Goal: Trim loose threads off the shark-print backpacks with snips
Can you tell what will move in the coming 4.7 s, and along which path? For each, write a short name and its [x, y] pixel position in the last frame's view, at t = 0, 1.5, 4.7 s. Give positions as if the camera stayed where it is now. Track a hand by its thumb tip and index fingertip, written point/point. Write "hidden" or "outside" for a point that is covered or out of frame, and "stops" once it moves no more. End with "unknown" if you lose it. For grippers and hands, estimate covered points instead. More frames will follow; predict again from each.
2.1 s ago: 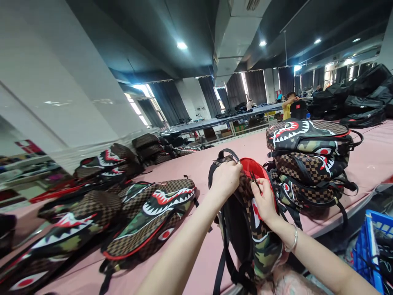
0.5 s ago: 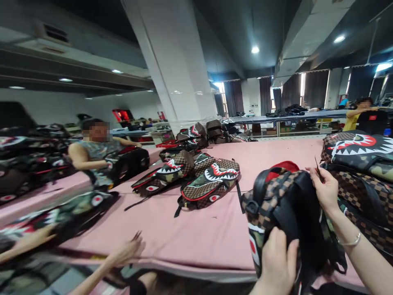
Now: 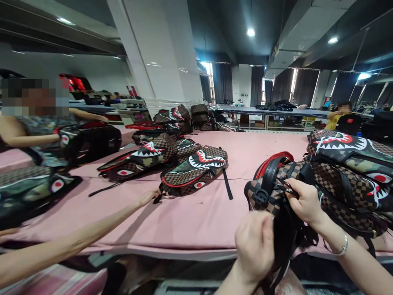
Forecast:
checkered shark-print backpack: [281, 213] hidden [194, 187]
checkered shark-print backpack: [351, 156] [351, 156] [299, 238]
red-handled thread snips: [290, 191] hidden outside

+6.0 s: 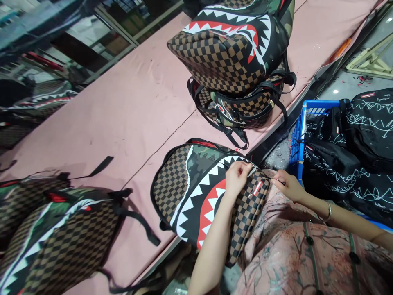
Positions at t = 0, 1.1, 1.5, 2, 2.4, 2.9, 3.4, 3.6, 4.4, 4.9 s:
red-handled thread snips: [272, 179] [268, 193] [274, 170] [268, 171] [266, 172] [266, 173] [268, 172] [267, 172] [257, 186] [266, 170]
left hand: [248, 166]/[250, 171] [243, 199]/[245, 197] [229, 202]/[216, 187] [228, 206]/[225, 198] [229, 206]/[227, 199] [232, 205]/[231, 197] [232, 205]/[232, 197] [232, 205]/[232, 197] [233, 206]/[232, 198] [251, 190]/[251, 191]
right hand: [272, 181]/[275, 183] [266, 195]/[265, 191] [274, 174]/[271, 171] [269, 175]/[267, 173] [268, 176]/[266, 174] [268, 176]/[266, 175] [270, 174]/[267, 172] [268, 176]/[266, 174] [259, 187]/[258, 188] [268, 170]/[268, 170]

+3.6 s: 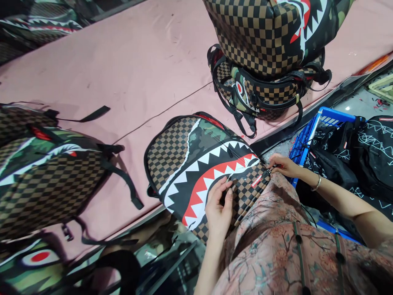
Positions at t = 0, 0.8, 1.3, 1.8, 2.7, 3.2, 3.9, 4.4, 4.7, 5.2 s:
red-handled thread snips: [271, 168] [259, 179] [270, 166] [269, 164] [269, 164] [268, 165] [265, 169] [263, 170] stops
left hand: [231, 191]/[232, 183] [231, 192]/[231, 184] [252, 181]/[250, 183] [249, 182]/[251, 185] stops
right hand: [273, 172]/[269, 170] [261, 181]/[259, 181] [272, 166]/[272, 166] [270, 167]/[271, 167] [269, 167]/[269, 167] [269, 168]/[269, 168] [265, 171]/[265, 170] [264, 172]/[264, 172] stops

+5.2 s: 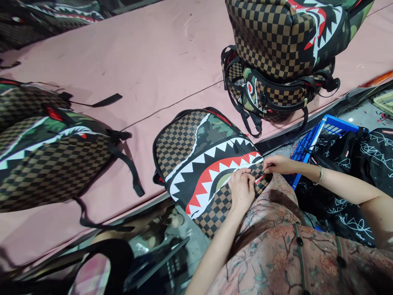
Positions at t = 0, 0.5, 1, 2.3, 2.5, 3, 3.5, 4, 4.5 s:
checkered shark-print backpack: [210, 169] [206, 170] [210, 180] [204, 175] [207, 180] [205, 178] [199, 149] [186, 159] [173, 181]
red-handled thread snips: [264, 170] [262, 174] [244, 135] [244, 137] [270, 157] [272, 179] [198, 189] [226, 196] [206, 185]
left hand: [252, 179]/[254, 181] [250, 178]/[253, 180] [204, 149]/[203, 134] [186, 146]/[191, 152] [147, 187]/[157, 187] [190, 204]/[170, 201] [190, 199]/[196, 193] [145, 200]/[157, 196] [187, 213]/[182, 206]
right hand: [265, 172]/[265, 173] [262, 175]/[261, 176] [243, 136]/[241, 133] [240, 129]/[242, 129] [262, 144]/[264, 148] [266, 161]/[263, 160] [192, 202]/[175, 207] [235, 195]/[218, 197] [201, 194]/[198, 185]

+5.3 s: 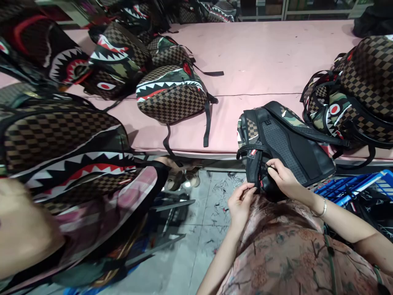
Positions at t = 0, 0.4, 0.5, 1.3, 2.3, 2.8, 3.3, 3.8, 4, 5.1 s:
checkered shark-print backpack: [284, 149] [286, 149] [287, 151] [288, 156] [289, 155] [291, 156] [291, 154] [292, 155] [292, 155] [281, 163]
red-handled thread snips: [270, 170] [288, 179] [288, 180] [286, 185] [253, 189] [270, 182] [279, 175] [277, 175] [277, 175] [263, 191]
left hand: [253, 189]/[251, 186] [251, 186]/[253, 187] [253, 186]/[254, 187] [251, 186]/[249, 188] [244, 183]/[237, 184] [242, 169]/[243, 170] [246, 169]/[247, 171] [249, 170]/[248, 172] [246, 169]/[246, 172] [233, 182]/[233, 176]
right hand: [268, 170]/[266, 168] [273, 185]/[269, 181] [275, 184]/[269, 181] [270, 187]/[267, 185] [259, 188]/[253, 183] [265, 185]/[262, 173] [264, 175]/[259, 174] [264, 176]/[255, 173] [265, 174]/[260, 172] [251, 182]/[248, 182]

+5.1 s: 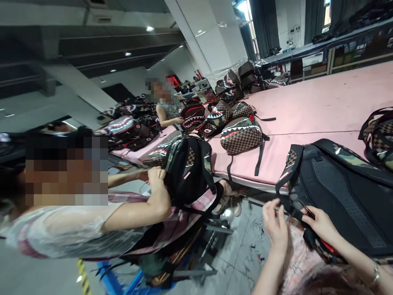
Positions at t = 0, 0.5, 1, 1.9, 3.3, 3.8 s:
checkered shark-print backpack: [341, 199] [332, 198] [346, 202] [349, 189] stops
red-handled thread snips: [318, 232] [315, 235] [317, 234] [329, 223] [331, 229] [320, 222]
left hand: [285, 209]/[285, 204] [295, 222]/[296, 211] [296, 214]/[296, 218] [313, 222]/[312, 218] [312, 219]/[310, 216] [314, 220]/[314, 217]
right hand: [303, 216]/[300, 216] [301, 216]/[299, 216] [303, 215]/[304, 215] [312, 210]/[312, 213] [315, 212]/[310, 210] [315, 215]/[311, 217]

